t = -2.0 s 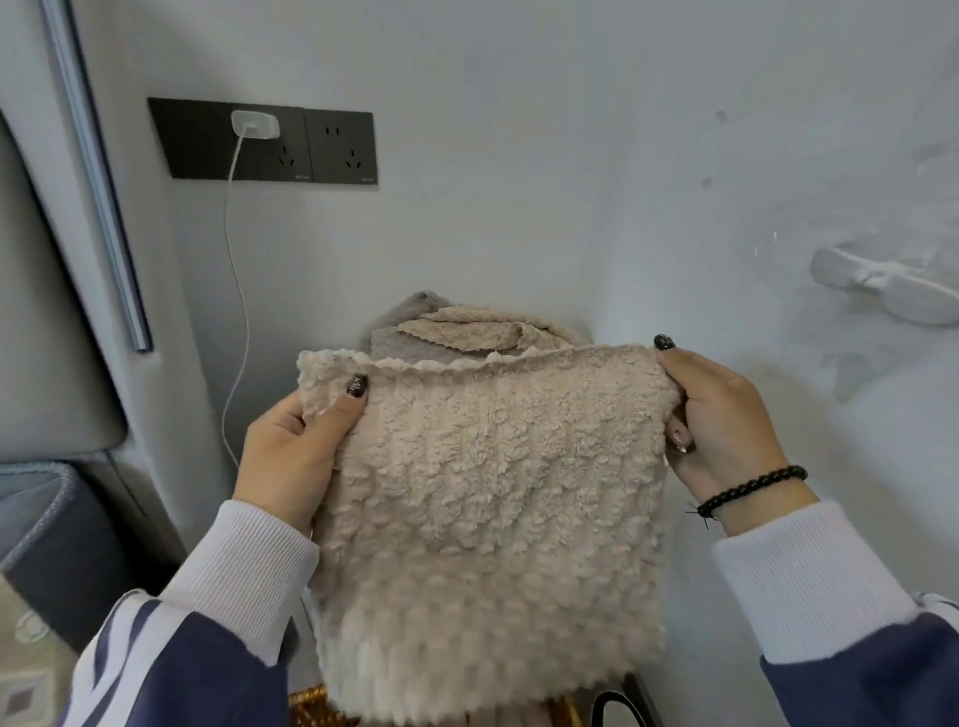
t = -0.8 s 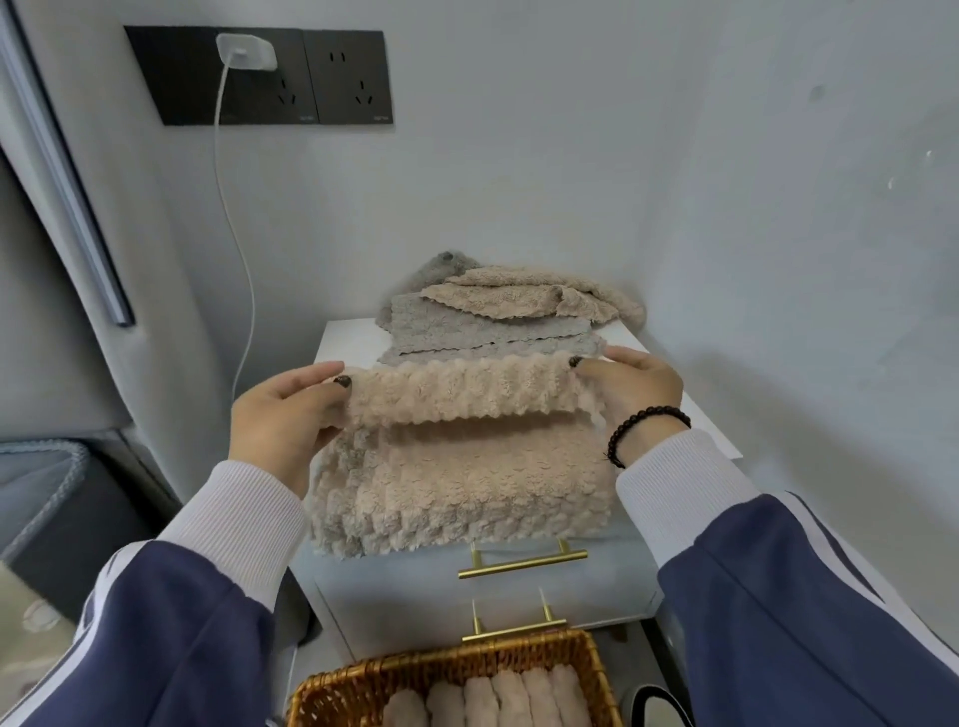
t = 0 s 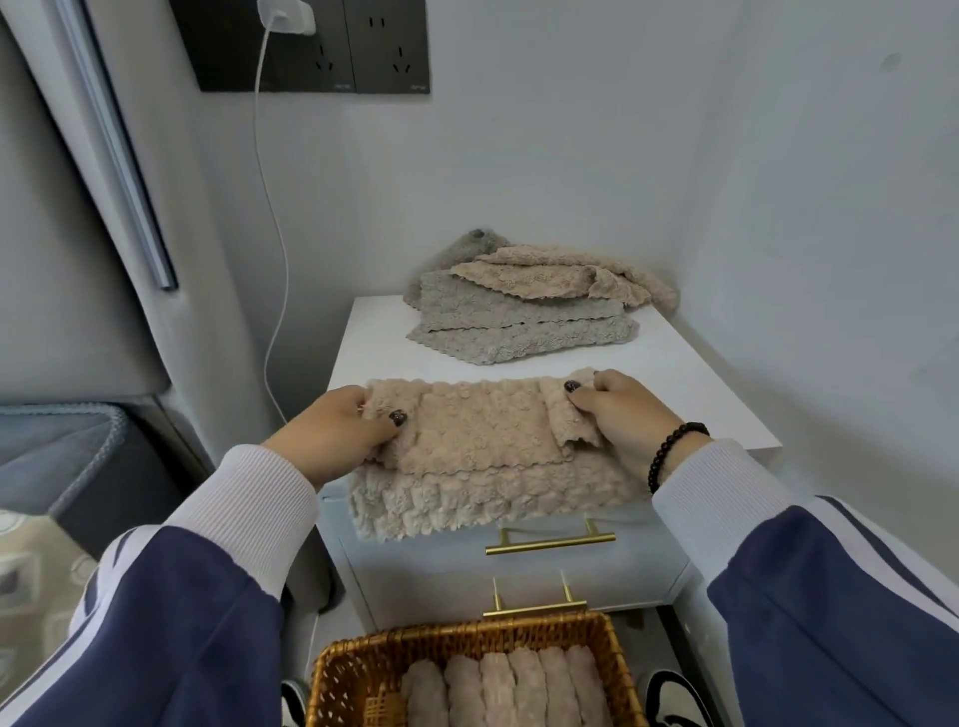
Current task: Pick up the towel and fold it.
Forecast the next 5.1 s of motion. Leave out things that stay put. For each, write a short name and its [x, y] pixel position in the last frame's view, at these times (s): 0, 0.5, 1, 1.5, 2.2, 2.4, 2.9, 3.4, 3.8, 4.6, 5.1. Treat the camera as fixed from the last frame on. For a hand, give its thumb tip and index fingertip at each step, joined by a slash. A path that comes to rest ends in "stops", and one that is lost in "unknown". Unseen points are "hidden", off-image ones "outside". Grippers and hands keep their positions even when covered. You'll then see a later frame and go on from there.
beige textured towel: [482, 447] [488, 420] [499, 429] [497, 431] [495, 431] [493, 428] [482, 433] [489, 439] [517, 445] [565, 497] [508, 521]
left hand: [417, 414]/[390, 412] [412, 380]/[408, 375] [391, 417]/[383, 423] [391, 447]/[369, 420] [392, 381]/[370, 350] [451, 403]/[449, 363] [436, 408]/[407, 371] [406, 411]/[374, 386] [404, 417]/[405, 399] [397, 438]/[417, 438] [466, 442]/[464, 444]
right hand: [564, 386]/[585, 400] [558, 356]/[575, 364] [612, 398]/[625, 407] [623, 411]/[633, 409] [603, 380]/[599, 358] [524, 388]/[497, 361] [504, 404]/[522, 363] [570, 392]/[588, 383] [645, 422]/[646, 411] [729, 380]/[730, 389] [543, 433]/[553, 429]

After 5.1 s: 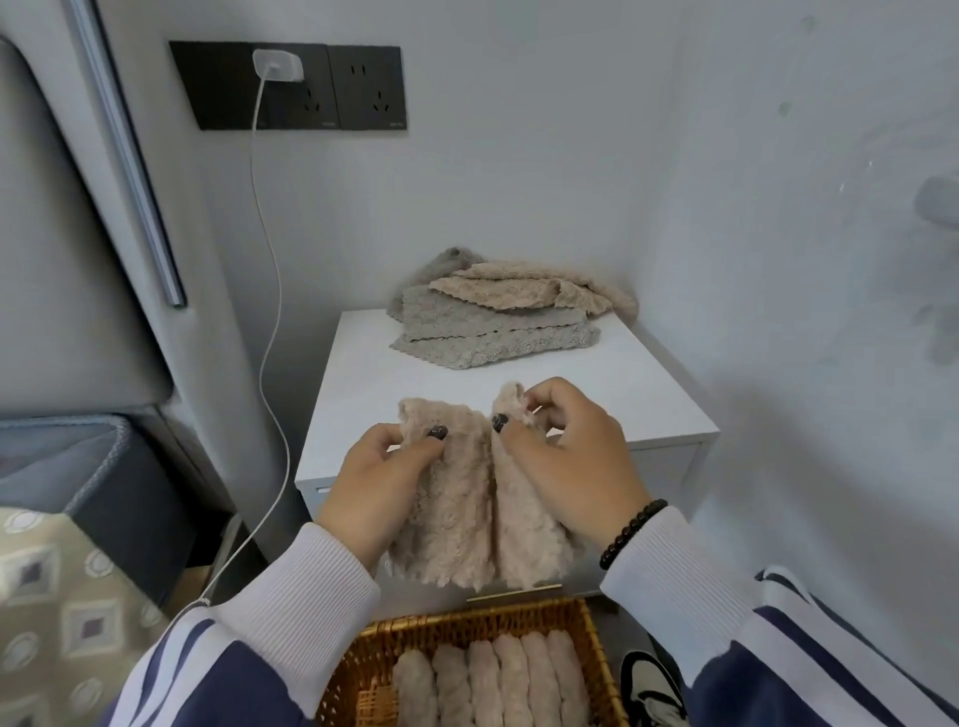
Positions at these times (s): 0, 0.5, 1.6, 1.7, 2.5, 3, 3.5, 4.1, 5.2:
beige textured towel: [477, 492] [472, 501] [538, 493] [541, 495] [490, 581] [457, 485] [462, 519] [493, 488] [434, 610]
left hand: [441, 429]/[440, 432] [434, 435]/[475, 448] [504, 435]/[514, 420] [509, 439]/[513, 423] [484, 545]/[490, 521] [402, 459]/[432, 447] [430, 486]/[428, 460] [445, 524]/[457, 453] [403, 636]/[407, 512]
right hand: [504, 418]/[512, 414] [473, 466]/[466, 445] [545, 430]/[555, 426] [542, 427]/[561, 419] [490, 541]/[491, 500] [509, 443]/[491, 447] [465, 526]/[469, 499] [568, 519]/[524, 462] [463, 660]/[453, 609]

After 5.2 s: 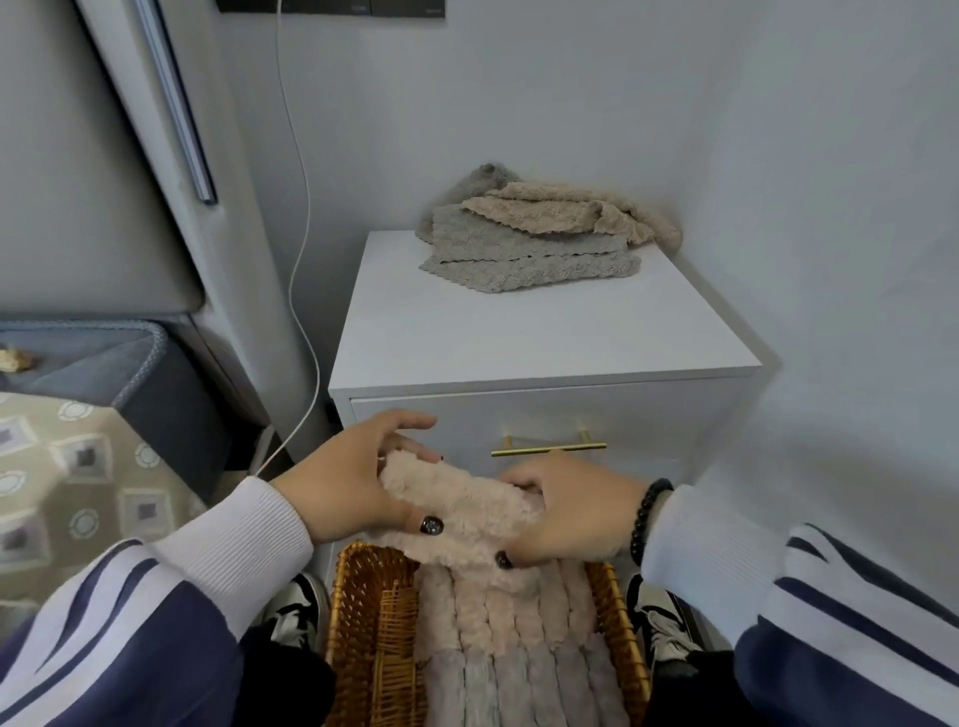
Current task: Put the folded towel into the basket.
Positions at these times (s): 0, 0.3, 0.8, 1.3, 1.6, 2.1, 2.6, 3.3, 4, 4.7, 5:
beige textured towel: [465, 513] [429, 536] [390, 593] [395, 610] [394, 598] [398, 598] [406, 614] [411, 615] [403, 590] stops
left hand: [436, 532]/[439, 423] [370, 521]/[364, 485] [391, 578]/[376, 594] [398, 579]/[389, 594] [406, 583]/[390, 599] [398, 584]/[384, 608] [413, 577]/[396, 596] [410, 571]/[415, 598] [402, 530]/[413, 555] [455, 408]/[461, 407] [453, 338]/[474, 333]
right hand: [493, 556]/[482, 514] [461, 560]/[462, 544] [391, 636]/[384, 627] [388, 651]/[387, 627] [387, 645]/[392, 630] [388, 643]/[397, 614] [392, 655]/[401, 621] [417, 642]/[420, 627] [468, 563]/[450, 566] [581, 416]/[561, 419] [572, 337]/[550, 328]

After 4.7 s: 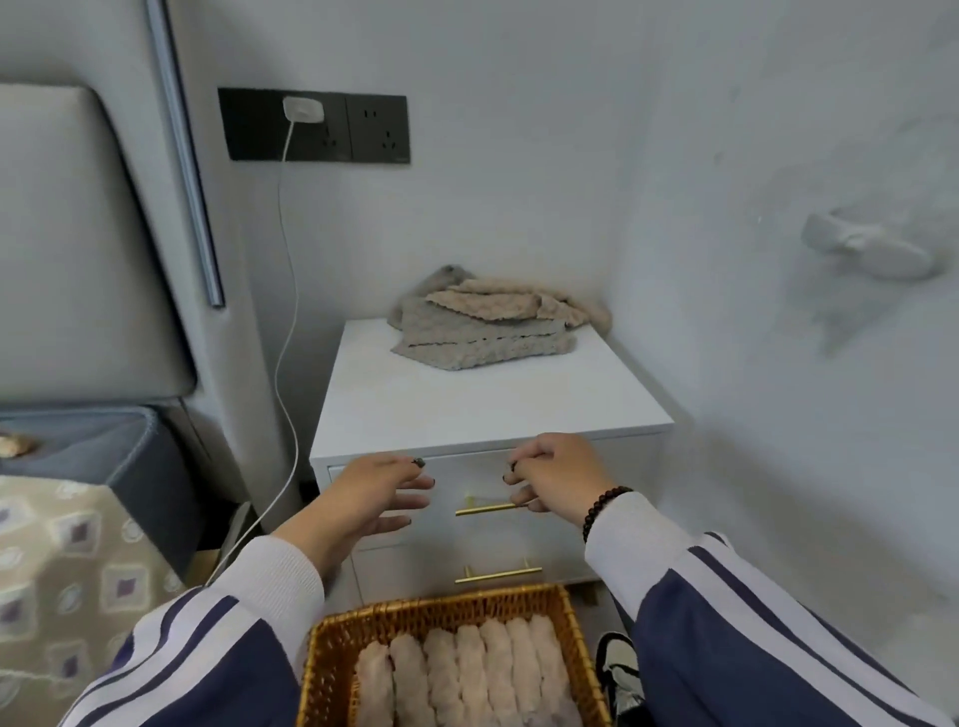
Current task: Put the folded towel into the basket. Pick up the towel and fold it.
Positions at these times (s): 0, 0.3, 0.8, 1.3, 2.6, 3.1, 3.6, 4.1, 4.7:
beige textured towel: [514, 301] [514, 301] [501, 298] [502, 294] [457, 470] [455, 471] [457, 454] [442, 442] [445, 423]
left hand: [420, 466]/[426, 466] [418, 408]/[435, 403] [468, 377]/[485, 366] [448, 378]/[466, 367] [476, 411]/[476, 406] [426, 415]/[425, 391] [358, 382]/[359, 403] [355, 360]/[370, 366] [352, 354]/[364, 344]
right hand: [523, 466]/[506, 470] [514, 403]/[497, 397] [525, 322]/[525, 306] [529, 313]/[534, 298] [480, 417]/[483, 358] [552, 372]/[544, 385] [531, 360]/[551, 381] [544, 358]/[550, 376] [532, 349]/[524, 343]

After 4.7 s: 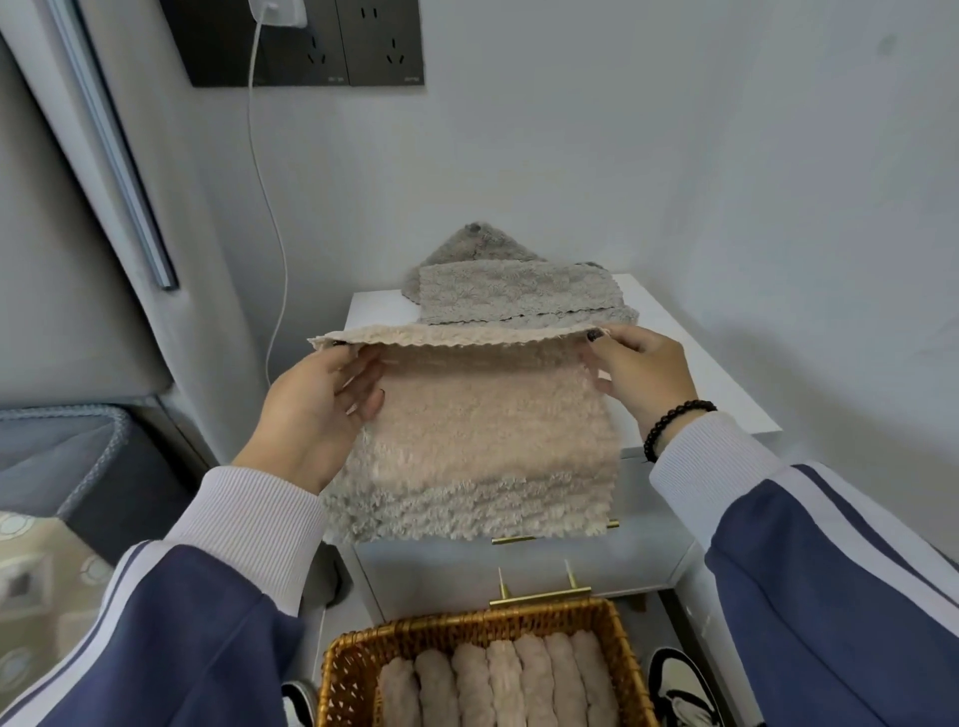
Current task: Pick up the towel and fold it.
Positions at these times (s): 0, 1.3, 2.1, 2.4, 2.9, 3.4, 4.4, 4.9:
beige textured towel: [477, 432] [467, 426] [479, 401] [484, 408] [484, 409] [483, 409] [482, 406] [479, 414]
left hand: [354, 350]/[369, 336] [362, 426]/[364, 426] [379, 388]/[357, 374] [375, 401]/[351, 385] [391, 426]/[363, 390] [377, 433]/[372, 405] [440, 390]/[445, 377] [415, 383]/[400, 356]
right hand: [593, 338]/[582, 329] [572, 416]/[565, 417] [588, 374]/[581, 357] [593, 403]/[595, 377] [607, 407]/[603, 388] [602, 413]/[600, 378] [495, 384]/[474, 348] [530, 371]/[553, 344]

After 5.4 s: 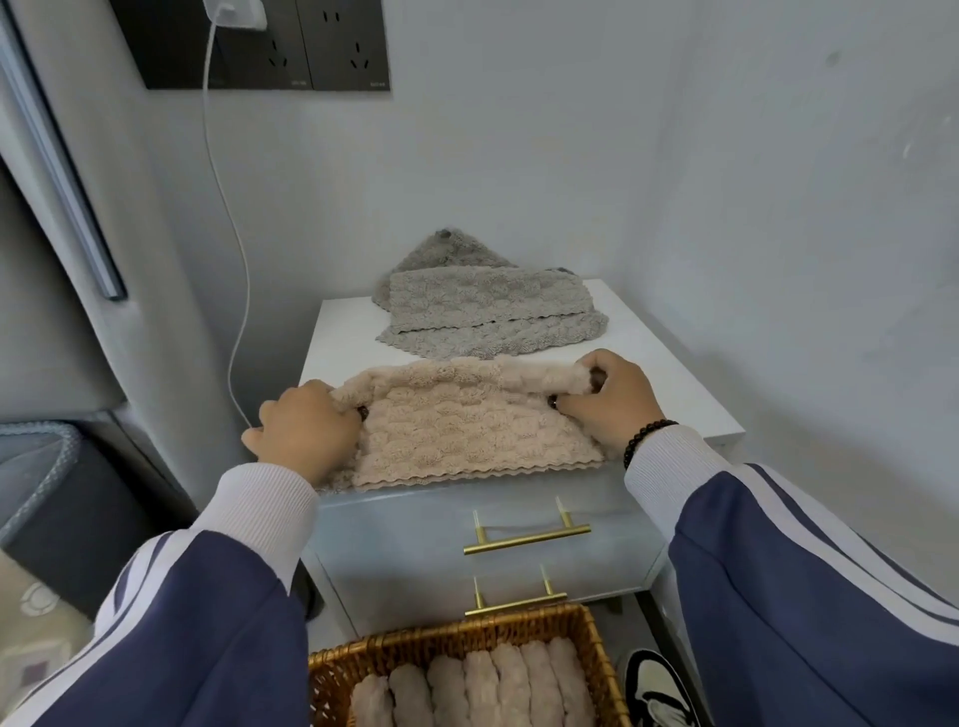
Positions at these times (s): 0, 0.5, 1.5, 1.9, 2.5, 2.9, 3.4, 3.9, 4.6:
beige textured towel: [468, 421] [482, 460] [431, 473] [434, 497] [467, 515] [515, 608] [508, 478] [512, 483] [437, 567]
left hand: [347, 408]/[332, 403] [350, 448]/[356, 445] [380, 416]/[426, 406] [390, 429]/[418, 420] [443, 463]/[420, 414] [510, 527]/[495, 519] [443, 430]/[468, 431] [470, 500]/[454, 426] [342, 561]/[397, 528]
right hand: [555, 400]/[567, 378] [597, 418]/[617, 419] [408, 464]/[404, 389] [450, 466]/[425, 399] [460, 471]/[479, 438] [496, 562]/[513, 514] [566, 464]/[526, 458] [569, 477]/[534, 460] [505, 487]/[502, 513]

